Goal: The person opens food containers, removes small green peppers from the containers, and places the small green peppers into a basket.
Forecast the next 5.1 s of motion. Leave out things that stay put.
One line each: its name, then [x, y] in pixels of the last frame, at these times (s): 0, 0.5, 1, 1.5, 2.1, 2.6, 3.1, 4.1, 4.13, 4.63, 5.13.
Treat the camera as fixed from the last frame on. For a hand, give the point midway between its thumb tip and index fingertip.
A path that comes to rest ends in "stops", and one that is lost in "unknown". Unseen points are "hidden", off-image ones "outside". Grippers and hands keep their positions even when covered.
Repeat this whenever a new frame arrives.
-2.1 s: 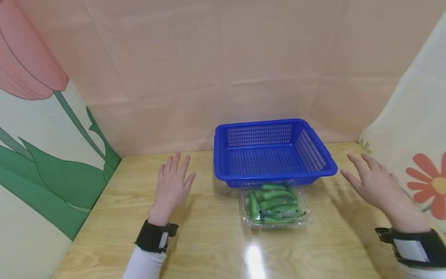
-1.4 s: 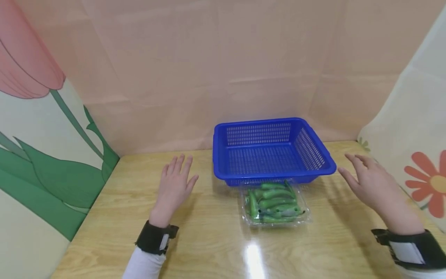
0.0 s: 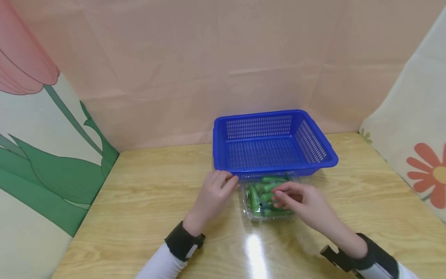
left hand: [249, 181] [258, 192] [261, 210] [260, 216] [260, 218] [261, 215] [260, 212] [272, 212] [274, 212] [301, 214] [317, 215]
right hand: [287, 194] [260, 217] [254, 227] [258, 220] stops

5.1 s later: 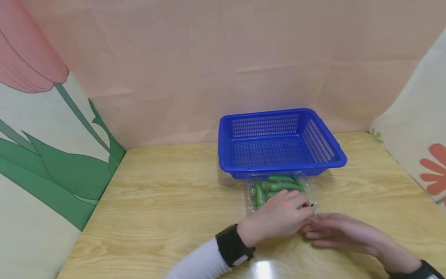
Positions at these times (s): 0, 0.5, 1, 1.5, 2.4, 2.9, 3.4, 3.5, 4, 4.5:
left hand: [324, 216] [336, 215] [335, 212] [334, 210] [332, 208] [336, 211] [324, 207] [319, 206] [308, 205] [306, 198]
right hand: [326, 222] [333, 216] [332, 216] [331, 217] [331, 215] [332, 215] stops

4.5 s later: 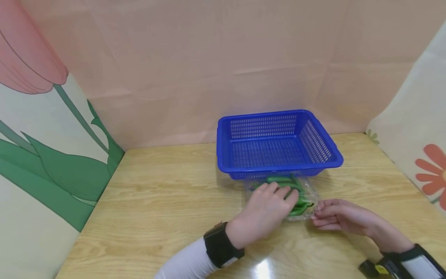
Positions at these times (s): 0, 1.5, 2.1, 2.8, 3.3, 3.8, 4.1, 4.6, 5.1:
clear plastic clamshell container: [282, 198] [286, 217] [281, 219] [268, 216] [258, 209] stops
left hand: [303, 198] [276, 183] [252, 187] [222, 197] [209, 198] [209, 200] [211, 204] [213, 204] [231, 200]
right hand: [332, 213] [332, 202] [325, 198] [308, 190] [299, 184] [296, 182] [296, 182] [296, 182] [299, 180]

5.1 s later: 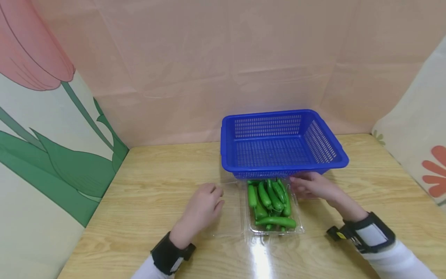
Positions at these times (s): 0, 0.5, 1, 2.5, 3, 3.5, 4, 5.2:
pair of small green peppers: [269, 195] [269, 195] [269, 195] [264, 193] [264, 194] [262, 192] [262, 191] [255, 148]
left hand: [234, 198] [260, 225] [261, 229] unknown
right hand: [303, 180] [305, 181] [298, 181] [274, 199] [276, 198] [274, 191] [274, 192] [271, 152]

